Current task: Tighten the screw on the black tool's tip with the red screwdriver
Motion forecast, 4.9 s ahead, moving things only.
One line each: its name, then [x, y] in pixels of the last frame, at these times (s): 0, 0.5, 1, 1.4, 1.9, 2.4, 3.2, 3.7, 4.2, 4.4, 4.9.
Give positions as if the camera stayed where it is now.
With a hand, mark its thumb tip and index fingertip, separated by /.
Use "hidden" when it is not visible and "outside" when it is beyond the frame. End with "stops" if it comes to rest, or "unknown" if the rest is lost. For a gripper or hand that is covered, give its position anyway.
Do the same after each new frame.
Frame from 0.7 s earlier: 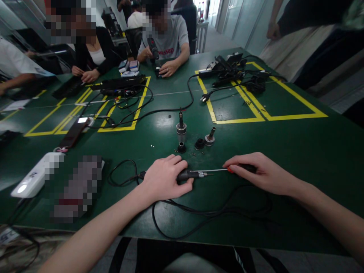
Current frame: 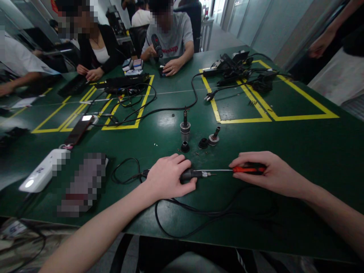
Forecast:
right hand: [229, 174]/[229, 172] [229, 173]/[228, 173] [229, 171]/[226, 171] [230, 169]/[226, 173] [232, 166]/[225, 173] [233, 162]/[225, 170] [234, 172]/[229, 163] [232, 172]/[228, 166] [233, 168]/[229, 163] [234, 167]/[229, 164] [239, 168]/[233, 161]

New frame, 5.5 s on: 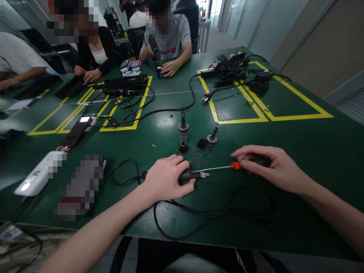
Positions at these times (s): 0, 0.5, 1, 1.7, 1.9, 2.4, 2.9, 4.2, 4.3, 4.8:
right hand: [238, 161]/[229, 160] [239, 160]/[230, 164] [233, 166]/[226, 168] [230, 164]/[226, 173] [230, 171]/[225, 167] [231, 170]/[226, 169] [230, 167]/[223, 167] [233, 169]/[226, 167] [233, 161]/[224, 169] [231, 165]/[224, 165]

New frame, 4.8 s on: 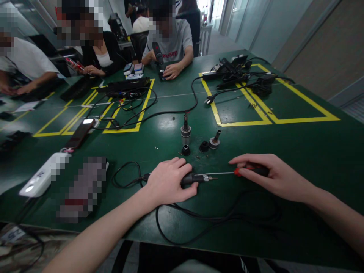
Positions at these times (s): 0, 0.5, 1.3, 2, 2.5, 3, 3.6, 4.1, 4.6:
red and black screwdriver: [239, 172] [239, 173] [233, 171] [236, 176] [221, 172] [218, 173] [221, 172] [233, 175] [227, 169]
black tool tip sleeve: [200, 178] [200, 178] [200, 178] [202, 177] [205, 178] [204, 178] [216, 179] [231, 173] [200, 164]
left hand: [195, 182]/[186, 179] [195, 183]/[186, 179] [195, 183]/[186, 179] [198, 182]/[190, 178] [199, 183]/[193, 176] [200, 183]/[195, 176] [200, 187]/[194, 173] [198, 190]/[188, 177] [198, 189]/[189, 181]
right hand: [235, 168]/[227, 168] [232, 173]/[228, 173] [231, 170]/[228, 173] [235, 177]/[231, 179] [214, 171]/[210, 175] [208, 181]/[203, 179] [215, 182]/[213, 180] [231, 176]/[220, 170] [200, 167]/[192, 161]

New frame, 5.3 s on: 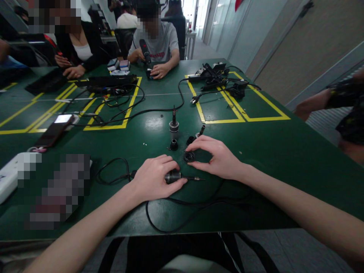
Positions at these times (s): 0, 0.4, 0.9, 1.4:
black tool tip sleeve: [189, 157] [187, 160] [181, 160] [179, 156]
left hand: [184, 179]/[177, 176] [182, 173]/[175, 173] [181, 167]/[181, 166] [178, 155]/[177, 149]
right hand: [188, 161]/[183, 155] [187, 163]/[182, 157] [181, 166]/[175, 158] [215, 168]/[214, 168]

